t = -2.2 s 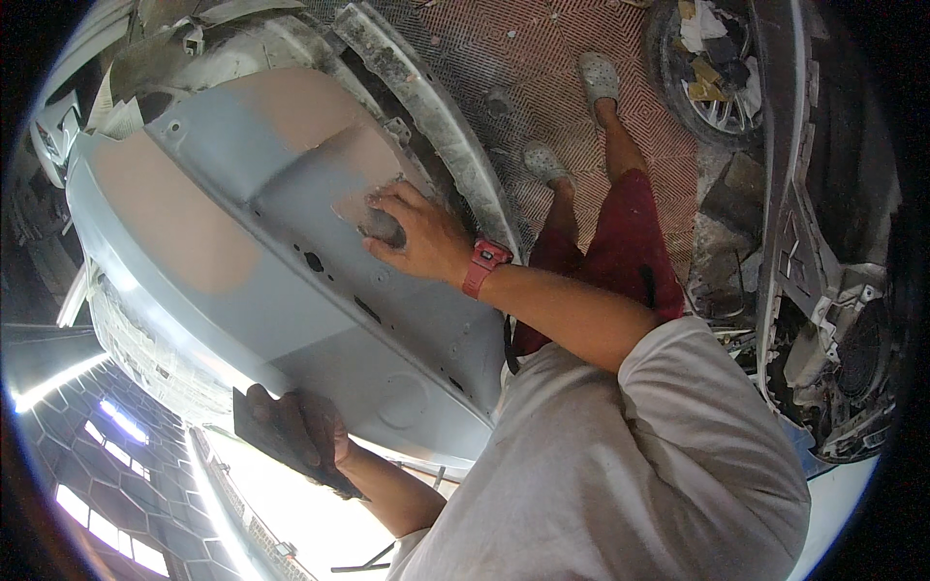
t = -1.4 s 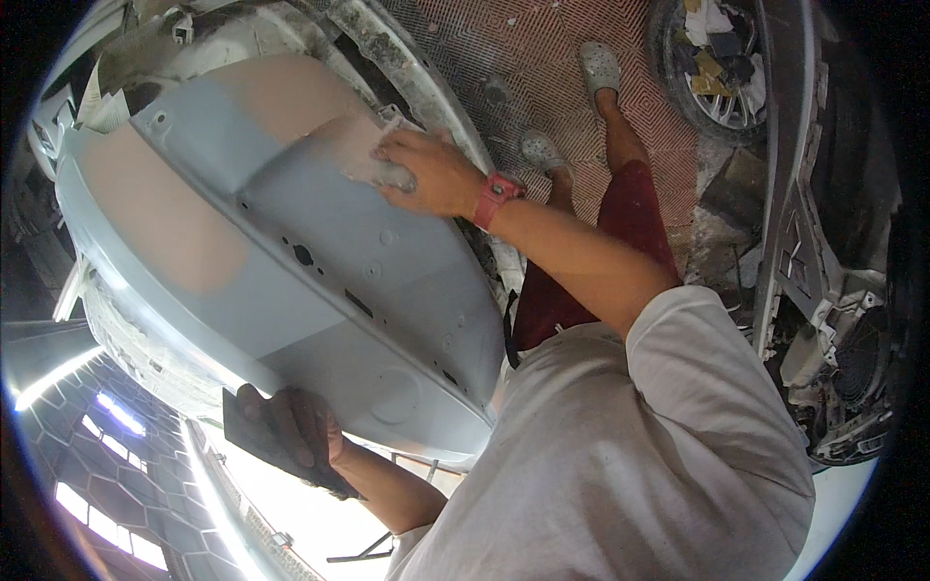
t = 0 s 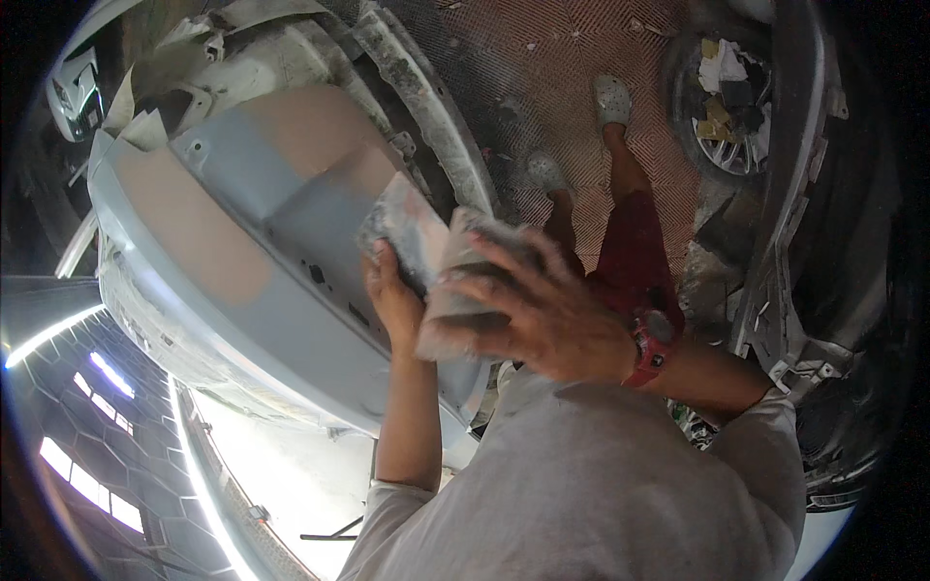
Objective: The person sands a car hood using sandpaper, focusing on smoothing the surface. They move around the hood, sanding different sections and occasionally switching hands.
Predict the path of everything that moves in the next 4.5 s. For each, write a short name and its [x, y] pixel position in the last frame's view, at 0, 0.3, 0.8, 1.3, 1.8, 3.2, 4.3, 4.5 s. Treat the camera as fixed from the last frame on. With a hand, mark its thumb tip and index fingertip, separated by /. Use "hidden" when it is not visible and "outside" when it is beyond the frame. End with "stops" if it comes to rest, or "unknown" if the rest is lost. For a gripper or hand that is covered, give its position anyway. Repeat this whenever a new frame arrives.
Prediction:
larger metal filler spreader: [407, 232] [418, 269] [416, 374] [430, 345] [417, 311] [304, 490] stops
smaller metal filler spreader: [480, 286] [521, 216] [340, 185] [368, 203] [498, 153] [476, 285] [390, 241] [422, 235]
left hand: [371, 248]/[379, 227] [385, 265]/[398, 237] [383, 363]/[401, 348] [393, 345]/[409, 322] [385, 326]/[378, 309] [285, 520]/[276, 480] [279, 515]/[270, 474] [278, 515]/[270, 475]
right hand: [494, 331]/[446, 323] [525, 253]/[487, 216] [326, 201]/[349, 165] [363, 233]/[369, 190] [497, 165]/[504, 147] [500, 313]/[451, 285] [424, 305]/[376, 310] [453, 287]/[409, 289]

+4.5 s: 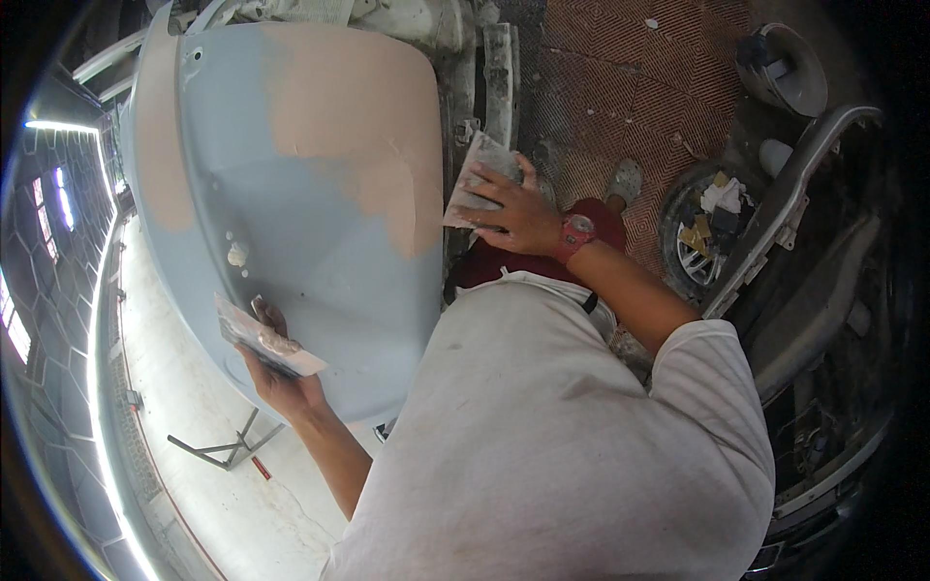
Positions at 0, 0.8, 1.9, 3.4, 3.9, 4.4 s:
smaller metal filler spreader: [484, 183] [486, 188] [489, 191] [489, 158] [489, 189] [484, 185]
right hand: [481, 228]/[457, 211] [483, 228]/[464, 208] [483, 239]/[460, 213] [485, 191]/[472, 158] [488, 222]/[472, 193] [497, 202]/[477, 179]

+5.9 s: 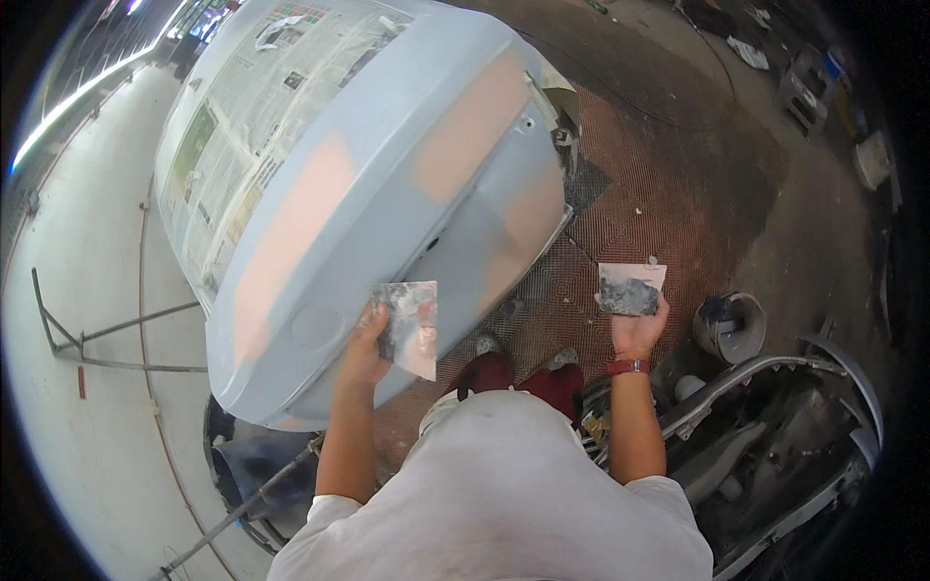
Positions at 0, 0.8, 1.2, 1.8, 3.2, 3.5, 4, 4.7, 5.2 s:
larger metal filler spreader: [407, 328] [433, 322] [321, 364] [282, 384] [255, 395] stops
smaller metal filler spreader: [631, 289] [592, 305] [348, 371] [312, 359] [247, 325] [253, 318] [258, 309] [272, 328] [268, 325]
left hand: [379, 304]/[397, 291] [388, 306]/[412, 287] [299, 365]/[303, 337] [263, 388]/[268, 369] [242, 394]/[248, 381] stops
right hand: [662, 293]/[649, 270] [597, 326]/[609, 282] [377, 401]/[331, 385] [344, 381]/[303, 374] [252, 328]/[245, 320] [256, 319]/[253, 313] [261, 309]/[260, 308] [271, 321]/[268, 320] [273, 325]/[267, 323]

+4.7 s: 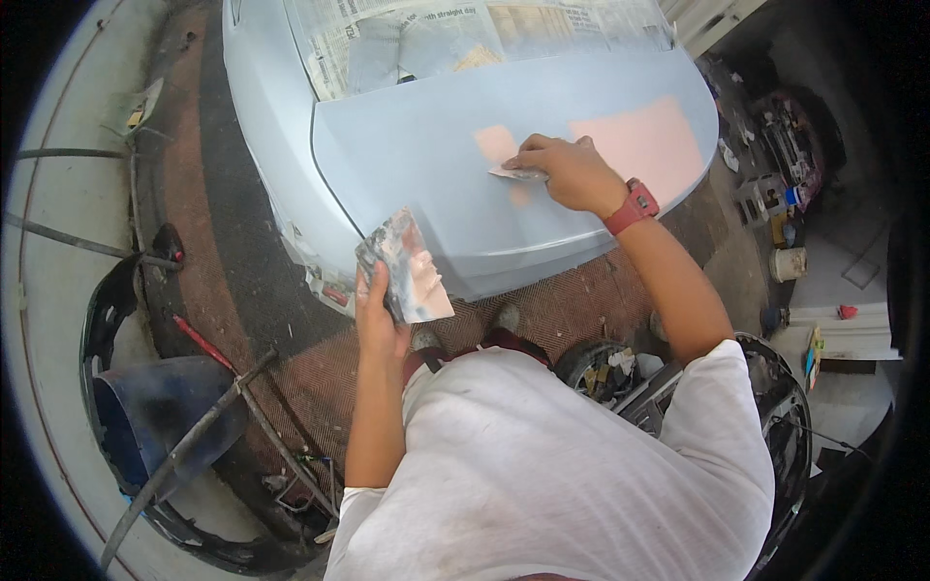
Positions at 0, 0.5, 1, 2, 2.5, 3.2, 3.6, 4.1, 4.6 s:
larger metal filler spreader: [405, 267] [403, 268] [400, 270] [447, 222] [376, 260] stops
smaller metal filler spreader: [520, 173] [513, 165] [504, 135] [567, 230] [562, 209] [531, 191] [542, 192] [567, 200] [562, 222]
left hand: [381, 263]/[382, 243] [377, 264]/[379, 244] [374, 266]/[376, 246] [424, 219]/[417, 199] [351, 259]/[348, 238] [346, 268]/[343, 248] stops
right hand: [549, 165]/[514, 160] [542, 171]/[506, 162] [534, 138]/[499, 130] [573, 259]/[528, 234] [584, 224]/[547, 202] [563, 197]/[526, 186] [568, 199]/[530, 187] [583, 215]/[546, 200] [584, 227]/[546, 211]

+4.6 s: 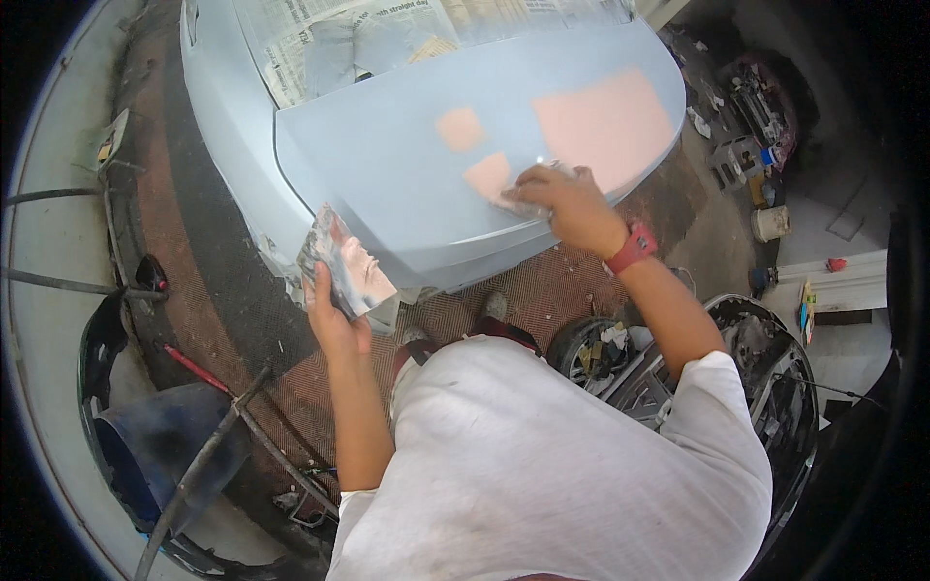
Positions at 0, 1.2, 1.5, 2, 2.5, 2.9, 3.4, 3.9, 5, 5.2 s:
larger metal filler spreader: [346, 263] [347, 271] [378, 255] [524, 253] [581, 256] [625, 302] [631, 269] [632, 267] [624, 262] [623, 266]
smaller metal filler spreader: [529, 196] [502, 195] [512, 232] [582, 271] [646, 297] [662, 305] [666, 301] [687, 299] [650, 284] [653, 274]
left hand: [319, 264]/[318, 246] [318, 270]/[320, 253] [350, 251]/[349, 231] [506, 236]/[498, 217] [575, 246]/[562, 231] [633, 286]/[615, 269] [635, 264]/[616, 244] [633, 265]/[614, 245] [635, 274]/[596, 248] [640, 286]/[597, 262]
right hand: [552, 199]/[511, 187] [527, 202]/[494, 199] [526, 253]/[482, 225] [585, 290]/[581, 245] [656, 307]/[646, 274] [674, 300]/[662, 277] [666, 321]/[667, 298] [686, 316]/[685, 280] [664, 283]/[656, 271] [665, 274]/[658, 264]

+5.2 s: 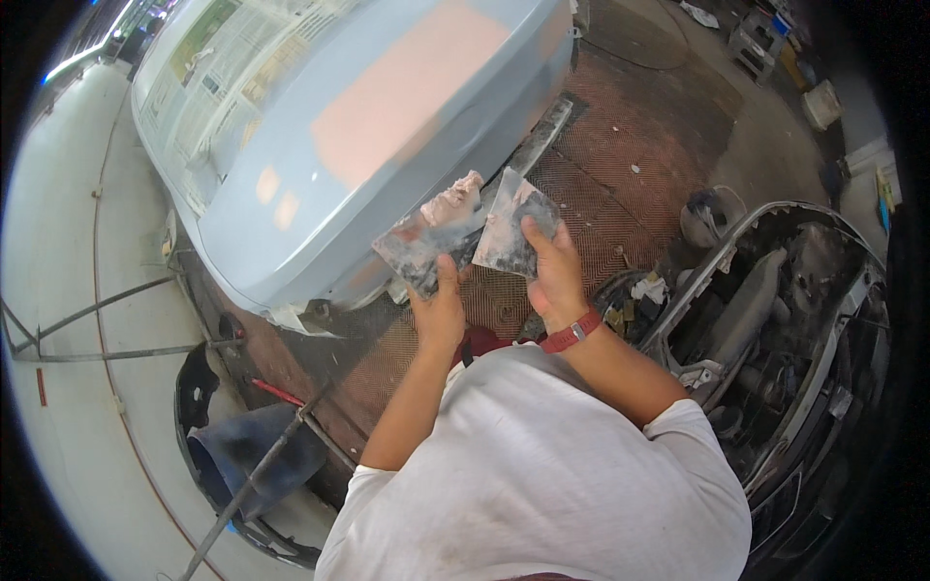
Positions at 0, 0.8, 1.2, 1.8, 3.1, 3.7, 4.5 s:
larger metal filler spreader: [433, 235] [418, 265] [425, 251] [431, 235] [443, 228] [423, 225] [475, 251]
smaller metal filler spreader: [516, 225] [467, 212] [471, 189] [502, 197] [501, 182] [495, 218] [510, 203]
left hand: [441, 256]/[414, 240] [470, 278]/[453, 254] [455, 281]/[434, 246] [445, 263]/[449, 238] [450, 252]/[451, 247] [435, 252]/[406, 222] [482, 277]/[480, 268]
right hand: [529, 221]/[531, 208] [474, 207]/[482, 170] [470, 190]/[479, 159] [503, 194]/[502, 163] [494, 190]/[493, 162] [516, 216]/[488, 220] [516, 209]/[525, 177]

